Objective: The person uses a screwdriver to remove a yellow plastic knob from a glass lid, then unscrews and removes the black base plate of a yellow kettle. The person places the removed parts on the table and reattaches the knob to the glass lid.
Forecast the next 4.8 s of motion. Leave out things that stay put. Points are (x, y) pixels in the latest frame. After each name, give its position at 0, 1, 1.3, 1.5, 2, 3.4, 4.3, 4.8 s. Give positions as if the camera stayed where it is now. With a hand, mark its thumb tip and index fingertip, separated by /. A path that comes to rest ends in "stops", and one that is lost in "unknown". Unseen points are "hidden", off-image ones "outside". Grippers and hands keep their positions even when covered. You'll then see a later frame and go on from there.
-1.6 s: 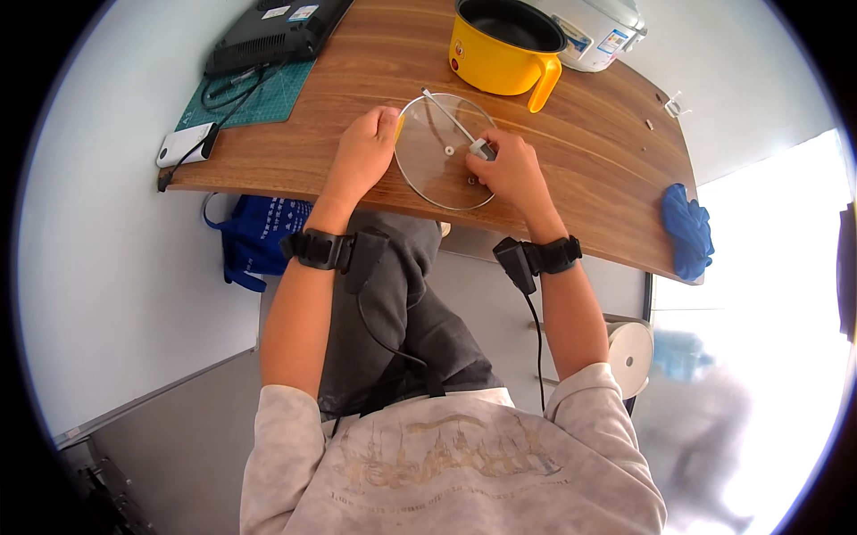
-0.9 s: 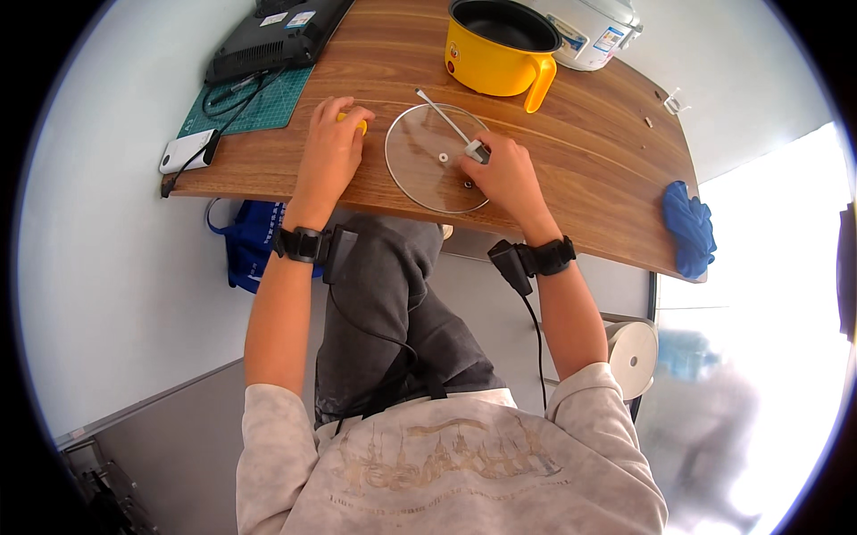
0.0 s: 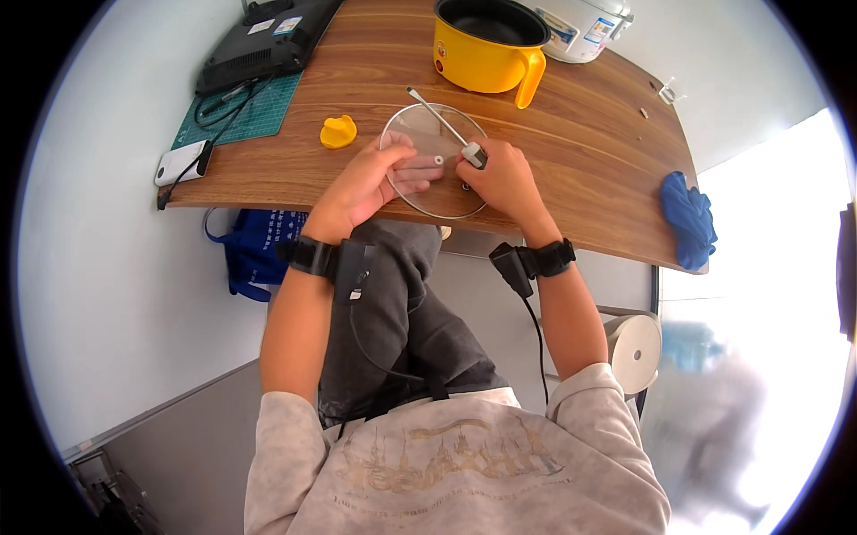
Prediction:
round glass lid: (437, 160) (439, 162) (438, 162) (439, 160) (441, 160) (332, 88) (342, 87) (343, 88)
gray-handled screwdriver: (469, 150) (437, 147) (439, 145) (454, 141) (478, 138) (551, 177) (545, 177) (534, 180)
left hand: (411, 142)/(411, 144) (414, 149)/(412, 147) (412, 150)/(416, 150) (412, 149)/(415, 148) (411, 144)/(413, 147) (293, 94)/(303, 97) (300, 105)/(303, 111) (388, 51)/(384, 30)
right hand: (460, 163)/(464, 160) (435, 165)/(450, 154) (435, 163)/(449, 159) (448, 158)/(460, 161) (472, 154)/(478, 158) (537, 183)/(540, 192) (531, 184)/(534, 193) (525, 190)/(531, 194)

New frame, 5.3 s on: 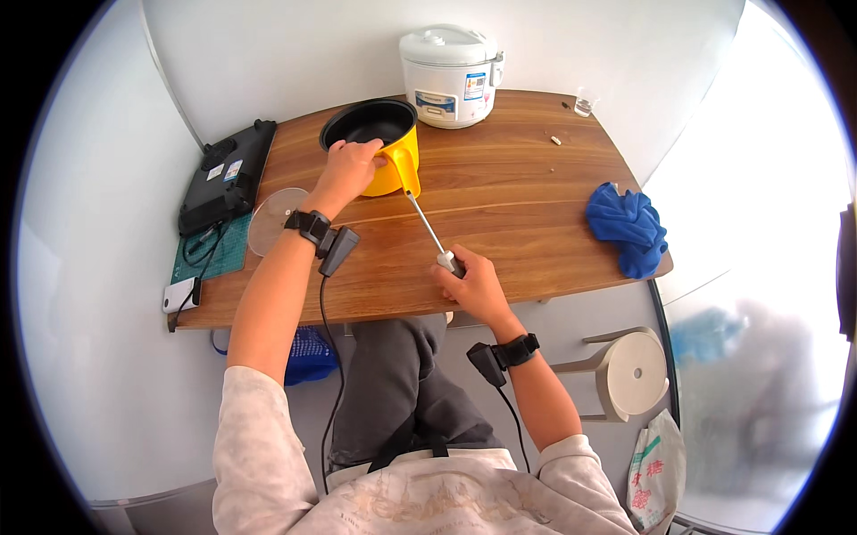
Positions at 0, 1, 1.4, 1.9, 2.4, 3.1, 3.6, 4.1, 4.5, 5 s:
gray-handled screwdriver: (445, 257) (489, 237) (476, 240) (476, 241) (472, 231) (468, 197) (397, 172) (390, 172) stops
yellow kettle with black base plate: (372, 147) (395, 228) (398, 238) (391, 241) (394, 240) stops
left hand: (383, 158)/(377, 149) (329, 235)/(354, 231) (340, 250)/(348, 264) (327, 244)/(329, 247) (365, 236)/(365, 209) (362, 238)/(371, 231) (355, 240)/(364, 238) stops
right hand: (436, 268)/(445, 272) (476, 234)/(472, 246) (452, 243)/(464, 254) (460, 253)/(466, 252) (461, 250)/(463, 223) (468, 225)/(485, 194) (395, 145)/(417, 117) (384, 142)/(399, 117) (387, 137)/(402, 115) (382, 130)/(398, 107)

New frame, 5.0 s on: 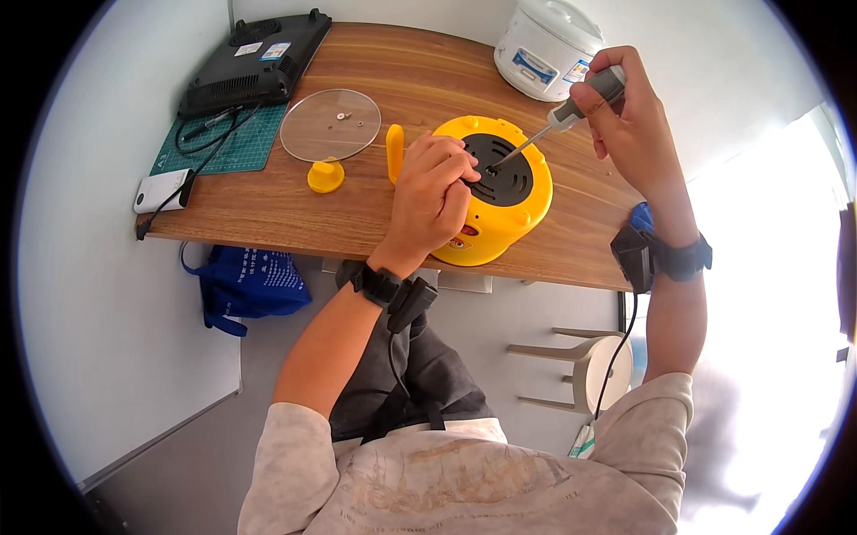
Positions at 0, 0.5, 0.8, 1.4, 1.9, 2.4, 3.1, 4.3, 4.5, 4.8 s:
gray-handled screwdriver: (557, 120) (547, 117) (548, 115) (543, 115) (547, 117) (532, 111) (527, 110) (536, 117) (535, 116) (531, 122)
right hand: (571, 83)/(590, 71) (556, 78)/(577, 62) (555, 76)/(575, 63) (548, 79)/(566, 57) (563, 82)/(570, 58) (574, 74)/(545, 32) (565, 57)/(541, 41) (572, 73)/(560, 52) (571, 75)/(559, 50) (550, 68)/(542, 57)

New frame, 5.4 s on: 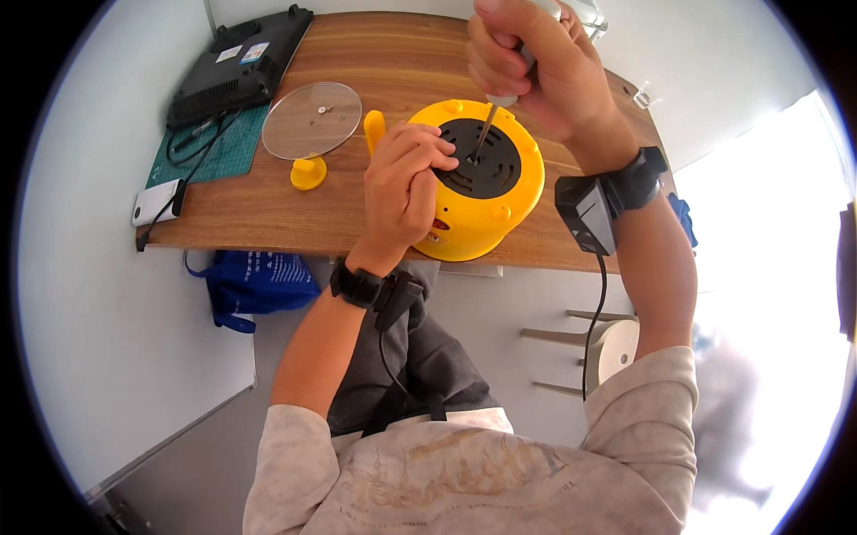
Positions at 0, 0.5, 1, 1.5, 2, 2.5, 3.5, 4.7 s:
gray-handled screwdriver: (501, 98) (505, 102) (512, 87) (503, 90) (490, 88) (496, 92) (512, 88) (513, 85)
right hand: (488, 1)/(513, 41) outside/(513, 32) outside/(537, 5) outside/(500, 9) outside (463, 25)/outside (521, 39)/(533, 1) (541, 34)/outside

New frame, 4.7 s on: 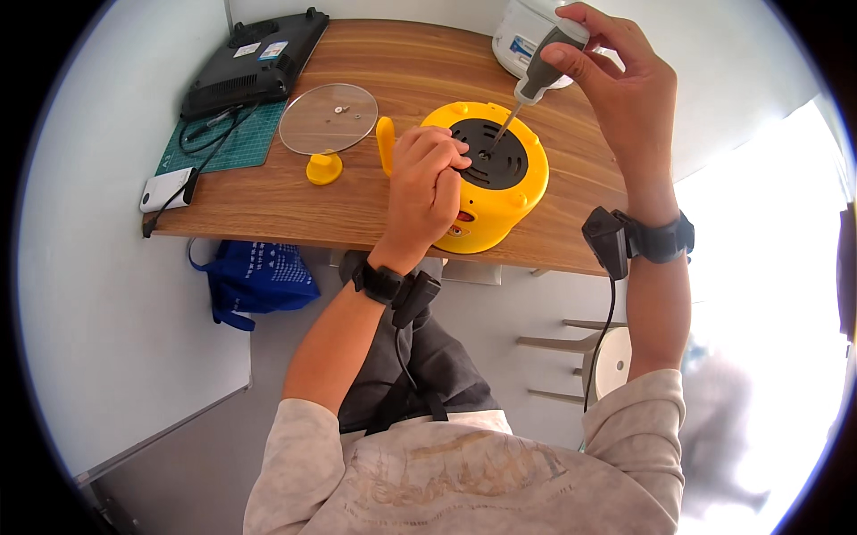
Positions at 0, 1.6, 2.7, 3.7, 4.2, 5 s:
gray-handled screwdriver: (526, 92) (522, 94) (529, 97) (535, 97) (535, 95) (549, 90)
right hand: (553, 48)/(563, 8) (543, 44)/(558, 17) (537, 78)/(561, 18) (547, 72)/(573, 20) (547, 74)/(574, 23) (558, 62)/(579, 28)

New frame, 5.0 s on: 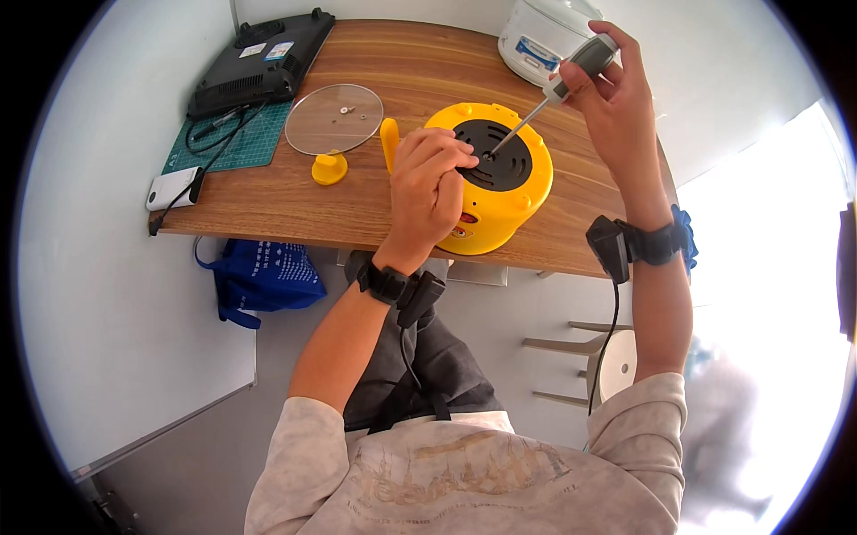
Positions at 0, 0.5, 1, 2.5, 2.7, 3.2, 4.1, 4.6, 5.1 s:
gray-handled screwdriver: (554, 92) (537, 101) (530, 95) (519, 92) (536, 95) (524, 89) (531, 95) (537, 94) (528, 96)
left hand: (448, 165)/(469, 165) (448, 164)/(468, 163) (448, 165)/(469, 164) (455, 156)/(467, 139) (514, 94)/(513, 65) (544, 109)/(542, 78) (528, 104)/(531, 81) (544, 105)/(548, 69) (542, 109)/(544, 78)
right hand: (564, 65)/(584, 30) (548, 78)/(573, 23) (548, 46)/outside (535, 38)/(551, 25) (551, 42)/(582, 35) (549, 43)/(561, 33) (565, 37)/(578, 27) (580, 45)/(574, 27) (557, 45)/(569, 28)

